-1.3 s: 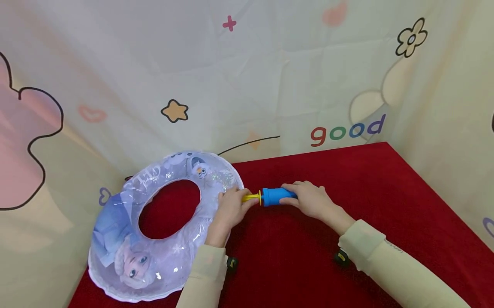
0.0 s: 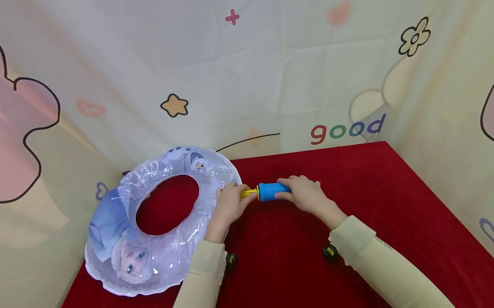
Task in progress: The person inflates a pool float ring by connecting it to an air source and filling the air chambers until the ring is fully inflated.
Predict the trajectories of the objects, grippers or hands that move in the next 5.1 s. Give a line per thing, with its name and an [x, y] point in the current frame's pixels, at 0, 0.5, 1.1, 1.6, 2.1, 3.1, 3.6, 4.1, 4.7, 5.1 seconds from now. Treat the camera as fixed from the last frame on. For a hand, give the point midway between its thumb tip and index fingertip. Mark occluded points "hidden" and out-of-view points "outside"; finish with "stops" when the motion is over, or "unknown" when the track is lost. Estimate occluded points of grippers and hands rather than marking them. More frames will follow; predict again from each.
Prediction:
blue hand pump with yellow nozzle: [269, 192] [298, 190] [285, 190] [281, 193] [316, 189] [280, 192] [313, 187] [279, 187] [293, 185] [318, 182]
right hand: [279, 186] [306, 184] [295, 185] [290, 188] [323, 185] [290, 187] [321, 183] [287, 182] [300, 181] [323, 177]

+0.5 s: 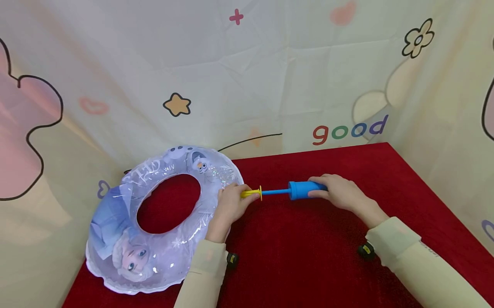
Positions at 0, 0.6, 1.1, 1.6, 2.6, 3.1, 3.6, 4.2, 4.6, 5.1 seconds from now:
blue hand pump with yellow nozzle: [299, 190] [287, 190] [283, 193] [318, 190] [282, 192] [315, 188] [280, 187] [295, 185] [319, 182] [306, 182]
right hand: [308, 185] [296, 185] [292, 189] [325, 186] [291, 187] [323, 183] [289, 182] [302, 181] [325, 178] [311, 179]

